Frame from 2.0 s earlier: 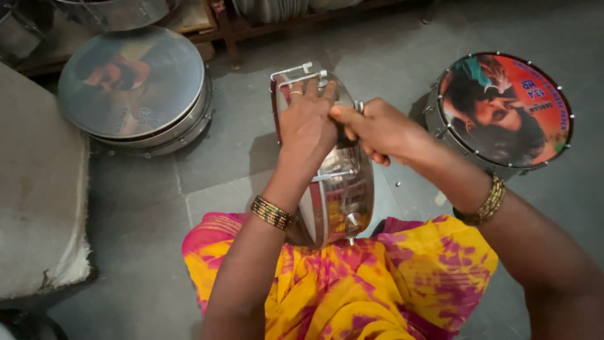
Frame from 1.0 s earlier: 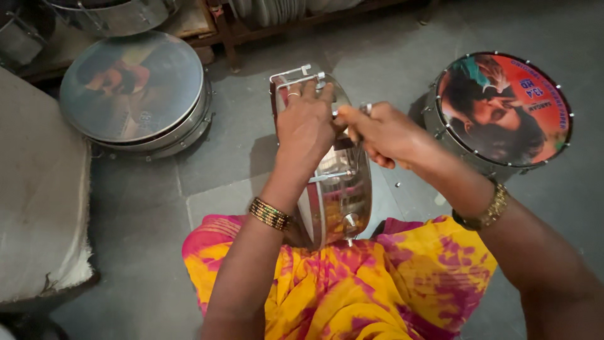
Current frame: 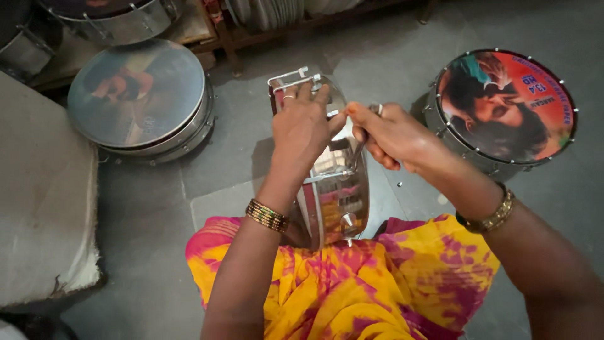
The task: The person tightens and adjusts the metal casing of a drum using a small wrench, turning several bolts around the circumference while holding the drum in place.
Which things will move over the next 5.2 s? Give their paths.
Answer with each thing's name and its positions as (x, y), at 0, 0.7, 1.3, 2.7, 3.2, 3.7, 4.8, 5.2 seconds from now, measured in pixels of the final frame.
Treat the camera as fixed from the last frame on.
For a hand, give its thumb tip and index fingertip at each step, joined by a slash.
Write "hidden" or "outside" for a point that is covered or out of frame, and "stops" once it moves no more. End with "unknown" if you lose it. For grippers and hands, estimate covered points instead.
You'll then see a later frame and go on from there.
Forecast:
small steel wrench: (367, 137) (366, 193) (369, 135) (351, 143) (378, 225) (358, 144) (398, 201) (355, 139)
right hand: (353, 105)/(363, 139) (347, 195)/(356, 195) (358, 113)/(362, 145) (334, 123)/(348, 152) (368, 235)/(371, 227) (340, 123)/(351, 152) (379, 202)/(374, 198) (342, 114)/(350, 144)

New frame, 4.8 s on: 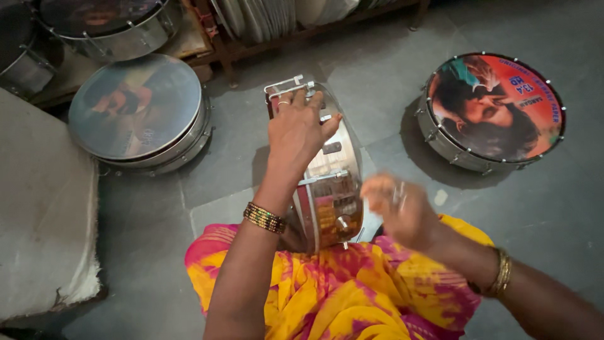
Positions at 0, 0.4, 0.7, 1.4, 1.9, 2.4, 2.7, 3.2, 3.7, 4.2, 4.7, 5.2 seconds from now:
small steel wrench: (389, 196) (346, 139) (351, 158) (351, 139) (354, 195) (362, 142) (347, 141) (412, 208) (362, 184) (359, 191) (364, 206) (362, 187)
steel hooked tension bolt: (323, 177) (321, 179) (319, 179) (319, 180) (319, 180) (319, 180) (321, 181) (322, 183) (322, 180) (330, 173) (333, 175) (336, 172)
left hand: (339, 118)/(318, 93) (330, 123)/(316, 93) (338, 119)/(318, 95) (334, 121)/(317, 91) (339, 119)/(318, 94) (338, 119)/(318, 93) (334, 123)/(319, 92) (339, 120)/(319, 95) (341, 117)/(321, 93) (334, 132)/(315, 101) stops
right hand: (370, 198)/(366, 195) (332, 116)/(341, 144) (335, 157)/(344, 166) (339, 117)/(346, 148) (338, 198)/(337, 195) (352, 124)/(353, 157) (332, 125)/(343, 156) (390, 199)/(380, 198) (360, 189)/(343, 167) (358, 190)/(344, 165) (363, 211)/(344, 174) (357, 189)/(354, 169)

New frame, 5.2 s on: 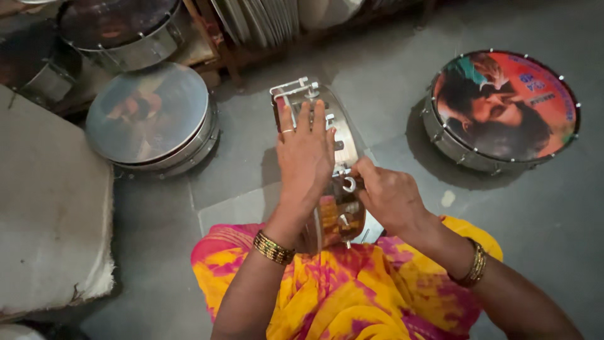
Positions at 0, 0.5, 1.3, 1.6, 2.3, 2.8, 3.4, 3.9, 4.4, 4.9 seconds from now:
small steel wrench: (363, 187) (362, 192) (359, 188) (361, 190) (389, 194) (348, 196) (404, 180) (374, 221) (381, 210) (389, 197)
steel hooked tension bolt: (337, 173) (335, 171) (334, 173) (334, 173) (325, 180) (316, 185) (391, 163) hidden hidden hidden
left hand: (333, 133)/(318, 103) (333, 130)/(319, 101) (332, 131)/(318, 102) (331, 132)/(317, 102) (327, 129)/(327, 104) (323, 124)/(329, 107) (313, 116)/(310, 97) (315, 98)/(300, 94) (313, 103)/(301, 104) (327, 121)/(312, 127)
right hand: (359, 190)/(355, 170) (361, 193)/(352, 163) (359, 187)/(348, 166) (361, 192)/(350, 168) (385, 199)/(384, 187) (342, 192)/(324, 176) (390, 172)/(390, 166) (366, 222)/(358, 225) (347, 211)/(341, 220) (347, 212)/(348, 201)

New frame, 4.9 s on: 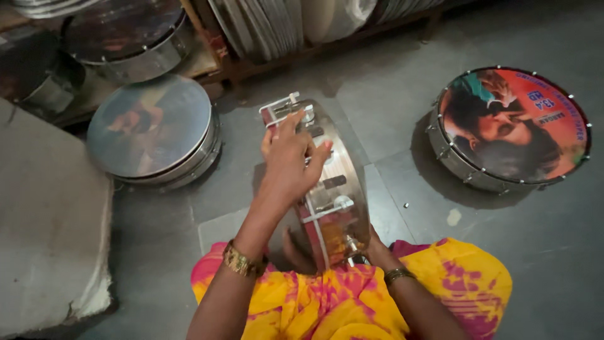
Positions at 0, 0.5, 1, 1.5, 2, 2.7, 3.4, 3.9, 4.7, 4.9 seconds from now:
chrome snare drum with red rim: (321, 187) (314, 191) (310, 188) (307, 185) (309, 186) (316, 186) stops
small steel wrench: (392, 221) (401, 206) (384, 202) (354, 162) (339, 154) (352, 224) (338, 152) (343, 218) (340, 160) (344, 218)
steel hooked tension bolt: (327, 212) (327, 212) (327, 212) (302, 201) (311, 201) (315, 198) (309, 196) (312, 198) (311, 201) (313, 195)
left hand: (327, 149)/(312, 154) (298, 133)/(288, 118) (311, 129)/(287, 100) (310, 124)/(279, 103) (317, 124)/(283, 101) (313, 123)/(289, 104) (313, 123)/(288, 101) (311, 122)/(289, 101) (319, 128)/(297, 99) (316, 123)/(297, 100)
right hand: (350, 234)/(351, 222) (396, 188)/(393, 202) (406, 157)/(389, 176) (350, 126)/(347, 150) (318, 121)/(326, 147) (336, 251)/(347, 245) (313, 123)/(320, 137) (326, 249)/(333, 241) (319, 138)/(327, 152) (322, 244)/(333, 241)

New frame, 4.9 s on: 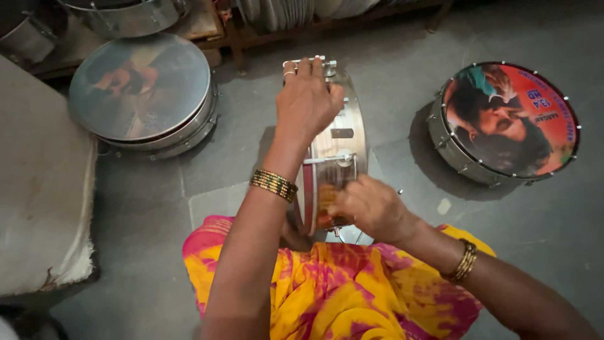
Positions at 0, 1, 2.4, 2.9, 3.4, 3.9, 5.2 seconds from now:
small steel wrench: (357, 184) (368, 130) (380, 152) (371, 164) (365, 165) (368, 168) (368, 204)
right hand: (332, 208)/(344, 206) (353, 88)/(354, 110) (388, 130)/(387, 135) (354, 166)/(347, 150) (357, 173)/(360, 155) (361, 171)/(357, 156) (371, 201)/(362, 183)

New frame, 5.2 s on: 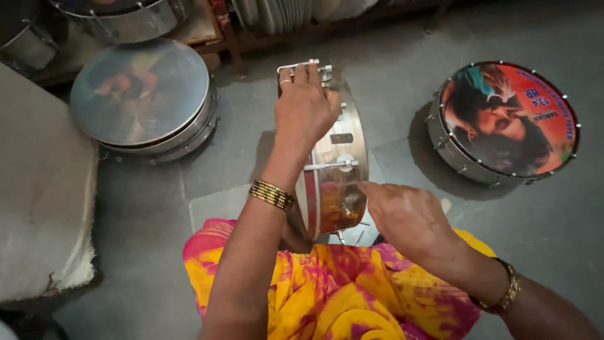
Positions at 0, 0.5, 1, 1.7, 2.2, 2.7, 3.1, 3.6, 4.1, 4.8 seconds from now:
small steel wrench: (368, 202) (373, 193) (372, 175) (374, 183) (369, 171) (372, 173) (370, 167) (371, 169) stops
steel hooked tension bolt: (328, 165) (328, 170) (328, 170) (339, 158) (337, 156) (337, 156) (337, 153) (337, 156) (336, 158) (333, 161)
left hand: (329, 91)/(310, 64) (330, 93)/(314, 64) (330, 92)/(315, 64) (343, 109)/(325, 79) (344, 111)/(329, 82) (342, 109)/(327, 80) (341, 109)/(326, 80) (343, 109)/(327, 80) (341, 110)/(326, 82) (337, 111)/(324, 81)
right hand: (371, 200)/(362, 182) (371, 191)/(365, 164) (362, 168)/(357, 157) (362, 176)/(352, 146) (354, 161)/(357, 153) (359, 165)/(359, 141) (358, 158)/(355, 145) (355, 163)/(359, 148) (356, 167)/(357, 146) (354, 167)/(349, 149)

